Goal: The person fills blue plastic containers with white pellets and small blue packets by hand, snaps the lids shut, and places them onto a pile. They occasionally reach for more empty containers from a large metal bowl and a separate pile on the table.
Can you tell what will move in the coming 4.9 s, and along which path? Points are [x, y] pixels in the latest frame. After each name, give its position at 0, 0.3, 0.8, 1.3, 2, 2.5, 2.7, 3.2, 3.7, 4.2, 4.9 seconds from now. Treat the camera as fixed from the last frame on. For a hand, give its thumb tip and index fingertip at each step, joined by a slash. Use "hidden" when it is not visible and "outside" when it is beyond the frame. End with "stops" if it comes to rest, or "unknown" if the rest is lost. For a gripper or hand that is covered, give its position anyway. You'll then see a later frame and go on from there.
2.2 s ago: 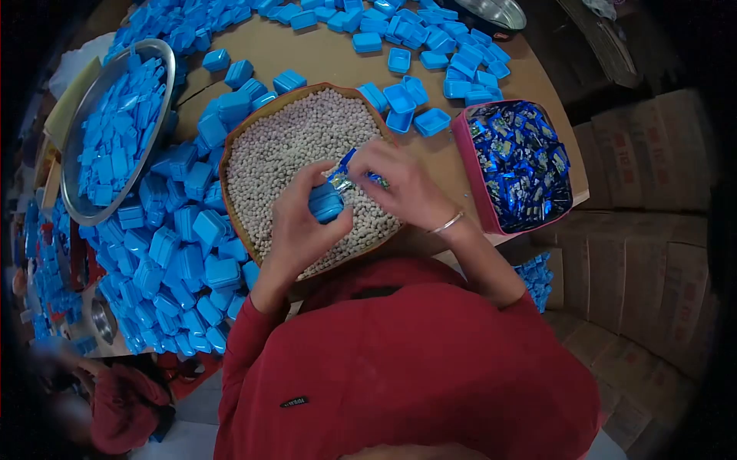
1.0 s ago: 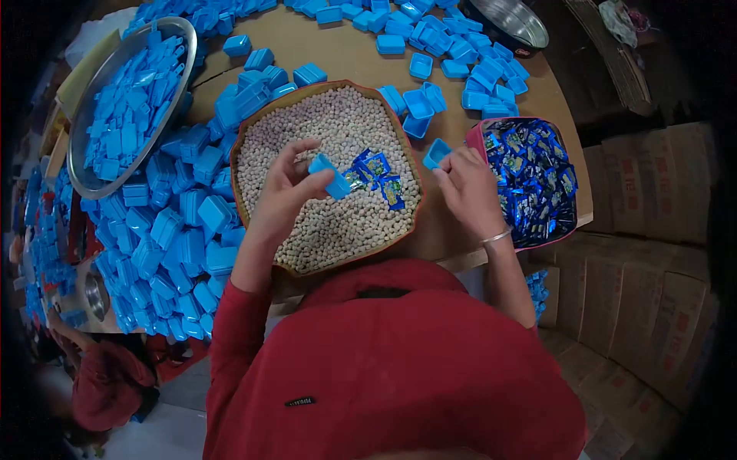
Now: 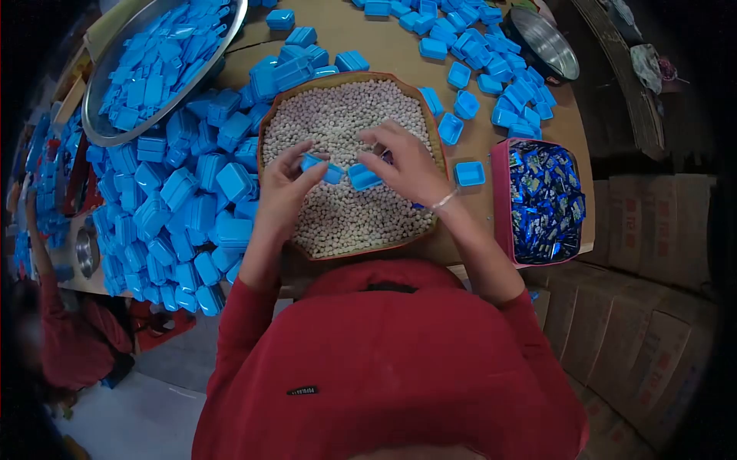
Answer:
blue plastic container: [321, 170] [270, 183] [303, 199] [305, 199] [337, 204] [318, 196] [320, 195] [330, 204] [324, 196] [340, 206] [340, 197]
blue plastic container half: [365, 176] [365, 175] [366, 175] [367, 174] [367, 174] [363, 184] [374, 181] [348, 200] [343, 208] [342, 204] [343, 195]
small blue foil packet: [386, 166] [386, 166] [386, 166] [386, 166] [386, 166] [386, 166] [386, 166] [386, 166] [386, 166] [372, 174] [355, 195]
left hand: [324, 163]/[315, 142] [284, 194]/[266, 163] [324, 213]/[314, 181] [320, 219]/[315, 180] [339, 225]/[339, 187] [324, 216]/[318, 176] [325, 217]/[318, 175] [343, 221]/[340, 183] [340, 216]/[332, 187] [336, 206]/[336, 187] [340, 191]/[343, 178]
right hand: [364, 161]/[364, 146] [312, 181]/[309, 148] [334, 199]/[320, 190] [371, 204]/[364, 189] [367, 219]/[354, 206] [378, 186]/[369, 169] [389, 178]/[369, 173] [364, 217]/[348, 181] [361, 212]/[356, 181] [409, 162]/[402, 151] [369, 194]/[370, 174]

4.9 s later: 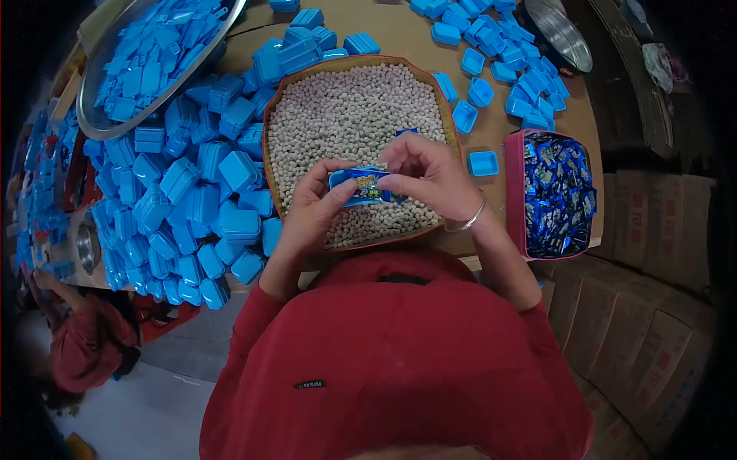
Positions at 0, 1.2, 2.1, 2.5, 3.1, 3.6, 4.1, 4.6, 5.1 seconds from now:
blue plastic container: [355, 190] [328, 172] [326, 167] [343, 186] [354, 196] [349, 194] [347, 182] [341, 175] [344, 195]
blue plastic container half: [355, 185] [333, 168] [333, 165] [346, 180] [355, 191] [351, 189] [351, 188] [347, 182] hidden
blue plastic lid with tabs: hidden hidden [373, 123] [375, 133] [349, 195] [347, 190] [351, 200] [348, 192] [347, 209]
small blue foil packet: [368, 186] [333, 168] [334, 166] [346, 184] hidden hidden hidden hidden hidden
left hand: [352, 181]/[355, 167] [329, 171]/[325, 154] [335, 188]/[317, 144] [347, 210]/[334, 165] [357, 218]/[351, 174] [355, 214]/[348, 169] [349, 206]/[340, 162] [344, 202]/[327, 158] [368, 208]/[349, 163]
right hand: [384, 186]/[385, 164] [295, 98]/[305, 79] [383, 124]/[384, 112] [388, 147]/[388, 128] [382, 210]/[369, 189] [378, 209]/[367, 190] [363, 207]/[358, 150] [355, 211]/[353, 144] [362, 215]/[358, 173]

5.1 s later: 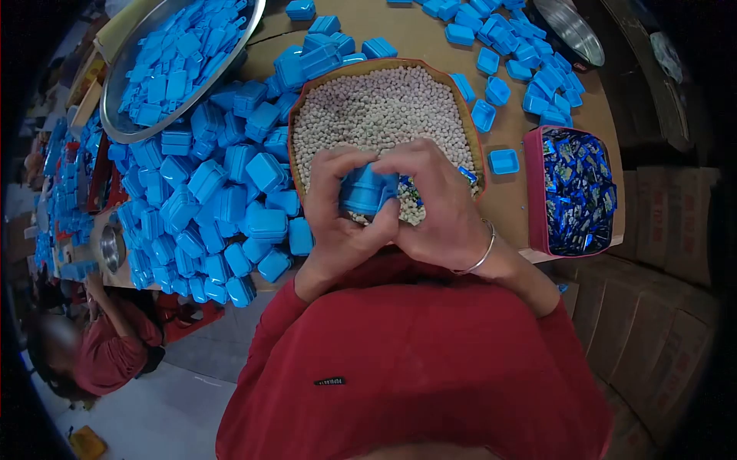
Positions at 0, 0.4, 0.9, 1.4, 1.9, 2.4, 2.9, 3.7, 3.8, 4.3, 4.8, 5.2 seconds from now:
blue plastic container: [367, 190] [346, 184] [356, 227] [372, 250] [380, 169] [362, 183] [353, 193] [255, 88] [259, 89] [276, 95] stops
blue plastic lid with tabs: [371, 202] [355, 191] [355, 244] [374, 267] [378, 179] [367, 194] [361, 202] hidden hidden hidden hidden hidden
blue plastic container: hidden hidden hidden hidden hidden hidden hidden [532, 92] [518, 79] [329, 173] [362, 175] [361, 175]
left hand: [391, 202]/[372, 159] [364, 189]/[346, 154] [394, 240]/[363, 183] [407, 249]/[398, 204] [404, 191]/[372, 134] [390, 210]/[370, 169] [395, 206]/[369, 177] [283, 99]/[261, 76] [319, 108]/[289, 69] [318, 179]/[322, 156] [331, 157]/[362, 156] [331, 157]/[360, 156]
right hand: [385, 209]/[380, 167] [374, 205]/[370, 175] [395, 235]/[408, 223] [405, 247]/[419, 232] [395, 194]/[392, 136] [387, 209]/[396, 182] [399, 203]/[408, 193] [528, 94]/[529, 80] [509, 88]/[513, 69] [373, 170]/[368, 149] [366, 186]/[350, 162] [412, 150]/[405, 145]

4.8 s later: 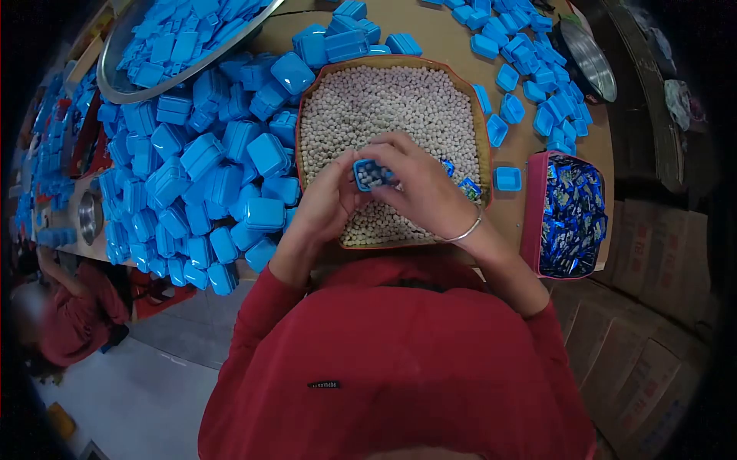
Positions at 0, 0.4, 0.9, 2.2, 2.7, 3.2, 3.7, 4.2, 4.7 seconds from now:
blue plastic container half: [508, 179] [508, 179] [508, 179] [508, 179] [426, 142] [382, 182] [369, 185] [377, 176] [376, 169]
blue plastic container: [373, 174] [372, 173] [377, 176] [374, 176] [378, 172] [383, 185] [375, 188] [382, 179] [377, 173]
small blue foil packet: [447, 168] [447, 168] [447, 168] hidden hidden hidden [438, 181] [425, 194] [416, 191]
small blue foil packet: [427, 203] [427, 203] [427, 203] [427, 203] [427, 203] [427, 203] [427, 203] [427, 203] [406, 223]
left hand: [344, 150]/[376, 153] [345, 149]/[373, 152] [353, 152]/[381, 159] [361, 157]/[377, 159] [375, 189]/[383, 157] [394, 201]/[390, 162] [381, 183]/[381, 169] [369, 177]/[382, 156] [364, 170]/[374, 150]
right hand: [380, 187]/[369, 159] [424, 155]/[417, 148] [490, 159]/[484, 147] [419, 159]/[421, 159] [435, 157]/[429, 129] [398, 194]/[388, 170] [456, 181]/[444, 171] [426, 209]/[442, 193] [421, 215]/[419, 206]

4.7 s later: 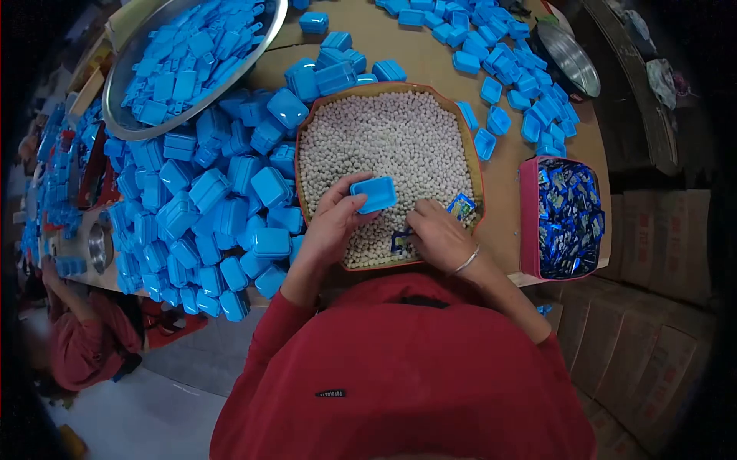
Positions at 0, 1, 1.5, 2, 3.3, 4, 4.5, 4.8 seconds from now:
blue plastic container half: [373, 193] [381, 203] [370, 196] [362, 205] [389, 205] [391, 207] [391, 207] [391, 192]
blue plastic container: [373, 197] [381, 207] [369, 198] [362, 207] [387, 199] [391, 207] [391, 206] [390, 184]
blue plastic lid with tabs: hidden hidden hidden [237, 23] [390, 213] [390, 205] stops
small blue foil packet: [410, 210] [382, 204] [365, 196] [358, 204] hidden hidden hidden hidden
small blue foil packet: [403, 242] [388, 208] [358, 198] [352, 203] hidden hidden hidden hidden
left hand: [360, 196]/[369, 176] [374, 209]/[382, 179] [364, 202]/[368, 175] [372, 206]/[365, 188] [381, 213]/[382, 180] [390, 238]/[391, 179] [384, 231]/[389, 180] [391, 207]/[389, 161]
right hand: [418, 233]/[416, 225] [400, 207]/[382, 187] [282, 60]/[282, 51] [255, 31]/[238, 13] [403, 212]/[400, 190] [415, 224]/[408, 196] [417, 224]/[407, 204] [406, 218]/[405, 158]

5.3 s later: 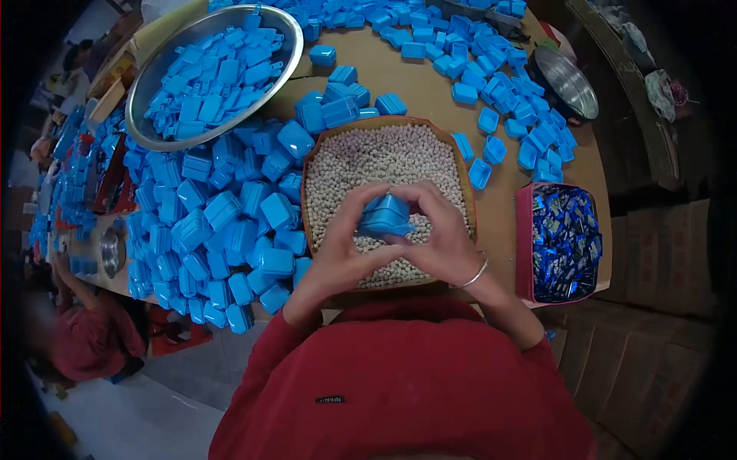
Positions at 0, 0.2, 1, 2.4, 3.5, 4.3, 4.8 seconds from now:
blue plastic container: [385, 216] [385, 212] [385, 214] [397, 241] [406, 92] hidden hidden
blue plastic lid with tabs: [386, 229] [389, 220] [383, 224] [396, 249] hidden hidden hidden
blue plastic container half: hidden hidden hidden hidden [453, 164] [332, 225] [364, 249]
blue plastic container half: hidden hidden hidden hidden [461, 163] [430, 175] [430, 175]
left hand: [396, 237]/[382, 190] [403, 225]/[387, 191] [380, 227]/[361, 186] [407, 241]/[405, 226] [415, 97]/[406, 83] [317, 192]/[329, 205] [356, 250]/[358, 241]
right hand: [391, 236]/[397, 192] [388, 234]/[400, 193] [396, 234]/[406, 198] [412, 234]/[425, 231] [455, 187]/[463, 150] [399, 222]/[383, 202] [411, 259]/[403, 256]

